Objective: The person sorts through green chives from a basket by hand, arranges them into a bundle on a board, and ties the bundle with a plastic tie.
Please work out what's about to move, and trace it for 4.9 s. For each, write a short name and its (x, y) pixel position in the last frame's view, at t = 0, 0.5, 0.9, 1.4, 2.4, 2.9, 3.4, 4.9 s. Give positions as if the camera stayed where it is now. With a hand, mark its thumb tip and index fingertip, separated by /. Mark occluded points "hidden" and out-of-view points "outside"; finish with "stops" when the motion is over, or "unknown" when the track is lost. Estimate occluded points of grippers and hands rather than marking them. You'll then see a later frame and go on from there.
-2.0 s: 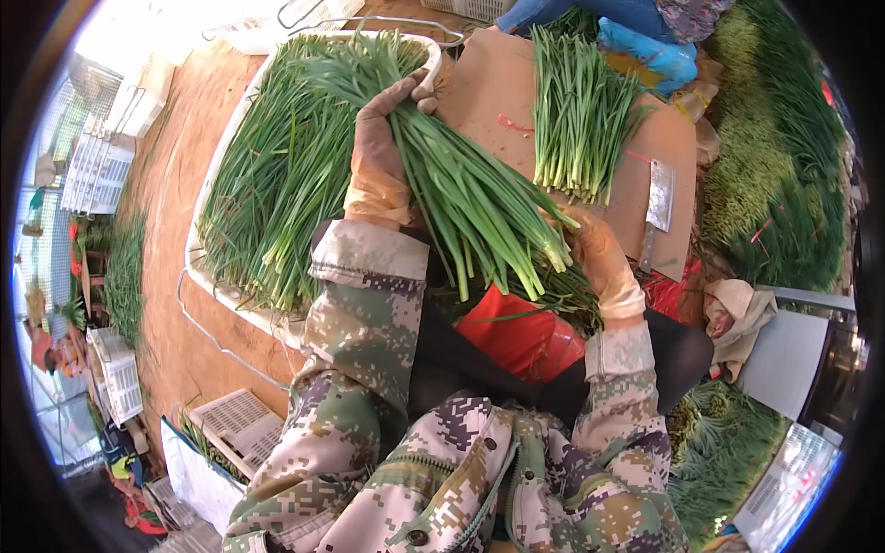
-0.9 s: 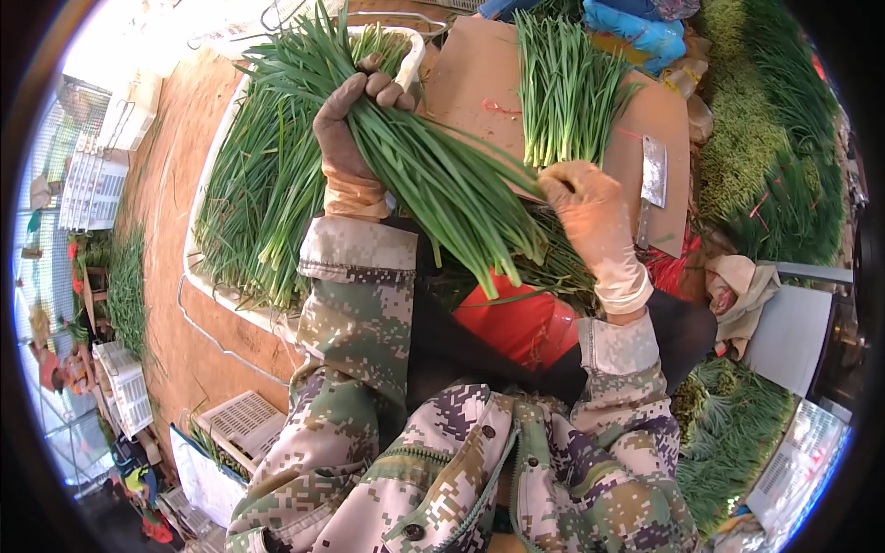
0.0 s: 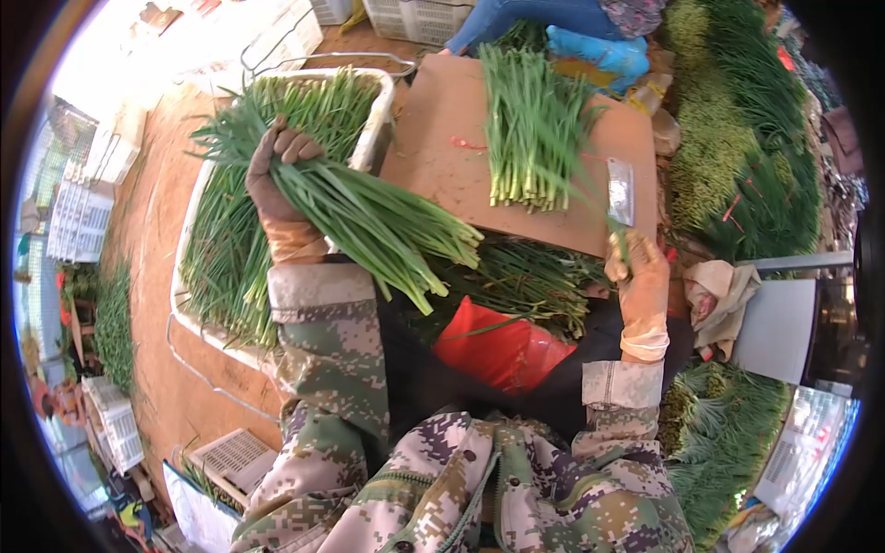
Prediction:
bunch of green chives: (346, 200) (373, 188) (377, 178) (371, 175) (372, 181) (377, 183) (372, 174) (378, 85)
single chive stalk: (588, 200) (571, 126) hidden hidden hidden hidden hidden hidden
left hand: (267, 135)/(280, 121) (304, 119)/(315, 110) (306, 129)/(312, 130) (306, 136)/(311, 134) (332, 129)/(338, 136) (336, 130)/(345, 128) (360, 126)/(365, 126) (389, 57)/(382, 55)
right hand: (631, 232)/(618, 239) (566, 158)/(564, 161) (545, 201)/(524, 208) (454, 251)/(477, 216) (465, 264)/(477, 258) (482, 272)/(471, 283) (451, 168)/(426, 200) (595, 109)/(566, 131)

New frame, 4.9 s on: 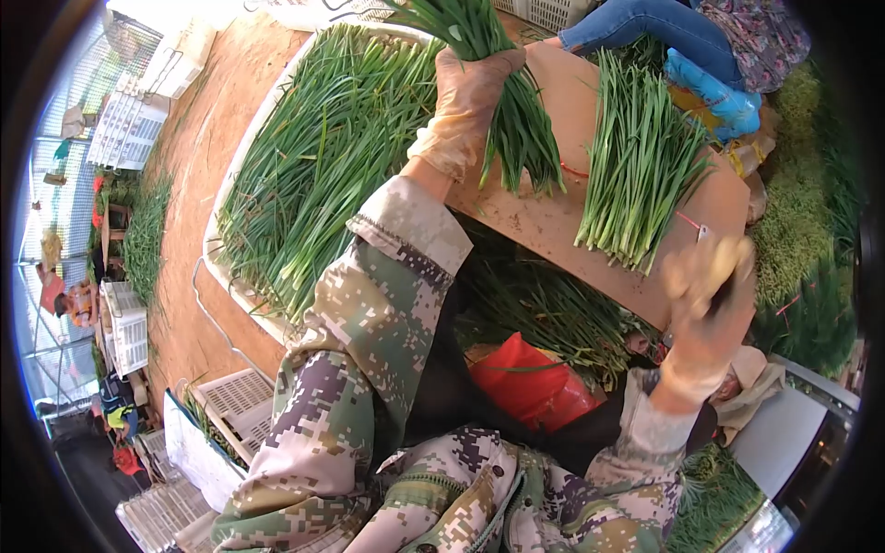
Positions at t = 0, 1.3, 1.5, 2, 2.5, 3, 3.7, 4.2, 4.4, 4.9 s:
bunch of green chives: (501, 80) (485, 123) (479, 116) (477, 114) (485, 117) (481, 115) (499, 127) (508, 138) (509, 143) (488, 156)
left hand: (522, 51)/(512, 44) (459, 50)/(454, 55) (452, 52)/(439, 53) (453, 68)/(447, 67) (454, 61)/(446, 70) (449, 66)/(456, 75) (415, 55)/(424, 61) (421, 57)/(428, 67) (412, 49)/(423, 55) (379, 45)/(389, 47)
right hand: (752, 251)/(716, 261) (513, 254)/(501, 237) (500, 249)/(495, 239) (510, 196)/(519, 183) (540, 199)/(550, 193) (485, 213)/(526, 197) (561, 309)/(574, 295) (659, 247)/(632, 228) (627, 240)/(614, 230) (610, 324)/(613, 308)

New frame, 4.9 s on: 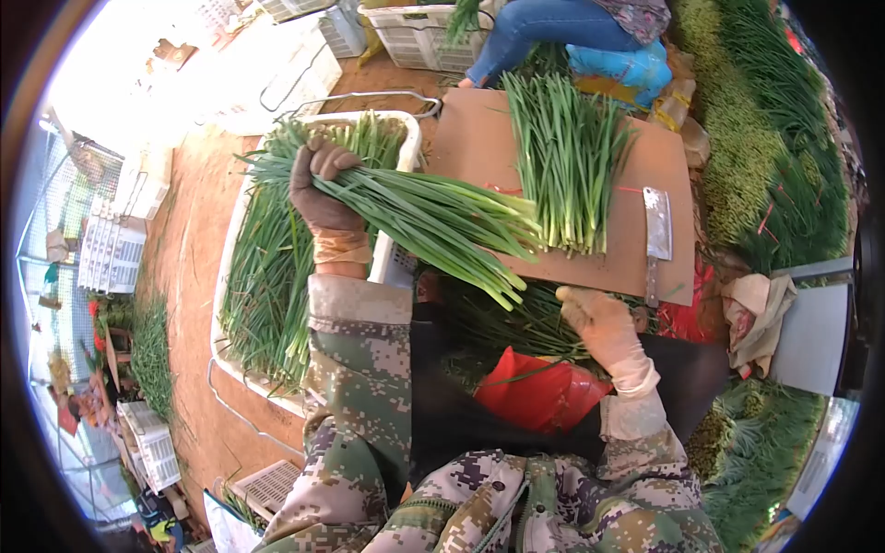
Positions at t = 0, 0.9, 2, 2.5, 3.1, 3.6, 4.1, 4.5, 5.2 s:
bunch of green chives: (404, 207) (407, 220) (423, 209) (404, 213) (391, 212) (401, 172) (471, 193) (704, 224) (564, 158)
left hand: (299, 150)/(305, 149) (325, 149)/(329, 146) (329, 148)/(335, 150) (316, 149)/(320, 158) (341, 142)/(348, 139) (418, 142)/(429, 136) (478, 135)/(494, 131) (493, 151)/(495, 155) (561, 202)/(538, 201)
right hand: (566, 309)/(566, 295) (512, 227)/(497, 221) (493, 247)/(492, 227) (527, 312)/(528, 311) (508, 265)/(502, 261) (456, 261)/(485, 157) (464, 262)/(476, 237) (691, 207)/(676, 199) (564, 159)/(601, 149)

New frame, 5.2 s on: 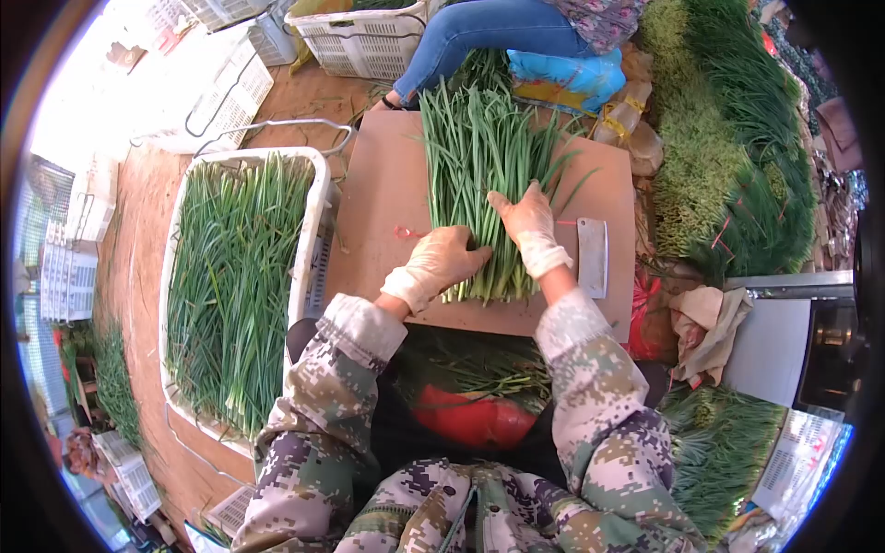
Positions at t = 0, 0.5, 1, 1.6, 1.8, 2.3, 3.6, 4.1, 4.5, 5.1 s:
left hand: (485, 251)/(463, 247) (483, 229)/(465, 230) (535, 282)/(554, 234) (532, 292)/(532, 261) (536, 290)/(538, 255) (535, 289)/(547, 251) (532, 287)/(544, 248) (535, 287)/(552, 247) stops
right hand: (493, 195)/(536, 181) (539, 228)/(560, 216) (555, 240)/(549, 222) (491, 207)/(497, 191) (492, 208)/(497, 196) (553, 152)/(538, 147) (511, 134)/(511, 141) (460, 122)/(457, 98) (479, 140)/(482, 111) (494, 123)/(496, 124)

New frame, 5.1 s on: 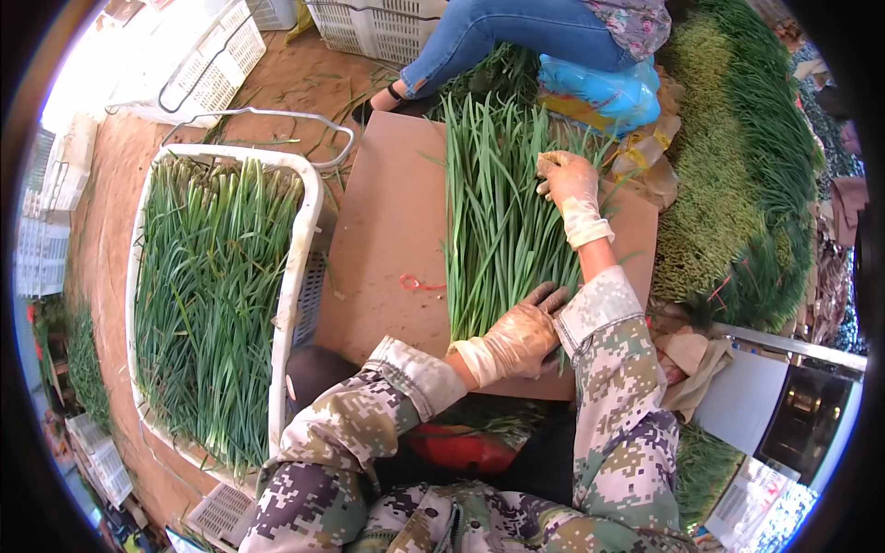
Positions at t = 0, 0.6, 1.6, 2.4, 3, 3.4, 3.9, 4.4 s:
left hand: (557, 358)/(582, 317) (557, 358)/(576, 315) (559, 353)/(578, 312) (563, 351)/(599, 313) (562, 353)/(581, 309) (561, 346)/(575, 303) (560, 345)/(574, 301) (559, 342)/(568, 303)
right hand: (540, 160)/(540, 158) (554, 162)/(553, 161) (544, 414)/(544, 406) (560, 329)/(559, 325) (566, 282)/(564, 269) (573, 285)/(569, 277) (560, 291)/(558, 292) (608, 192)/(601, 184)

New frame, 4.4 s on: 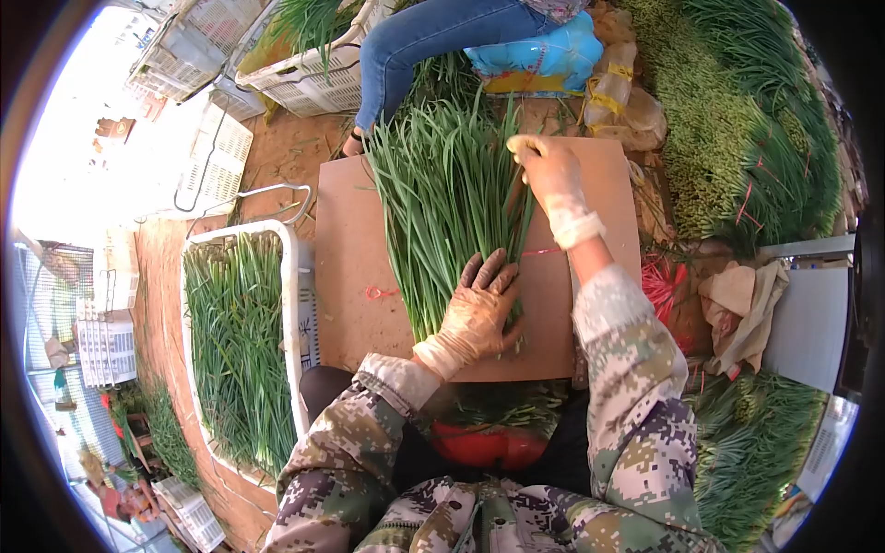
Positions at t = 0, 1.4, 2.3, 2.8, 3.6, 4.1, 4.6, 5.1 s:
thin green chive leaf: hidden (533, 178) (633, 265) (494, 407) hidden hidden hidden hidden
left hand: (520, 321)/(518, 277) (522, 318)/(518, 277) (519, 322)/(518, 288) (520, 313)/(534, 290) (400, 447)/(399, 429) (392, 509)/(373, 497) (267, 498)/(264, 491) (264, 471)/(254, 465)
right hand: (518, 149)/(511, 145) (537, 128)/(539, 122) (691, 181)/(671, 145) (516, 413)/(523, 398) (513, 311)/(538, 292) (574, 267)/(578, 263) (433, 429)/(434, 417) (450, 438)/(450, 423)

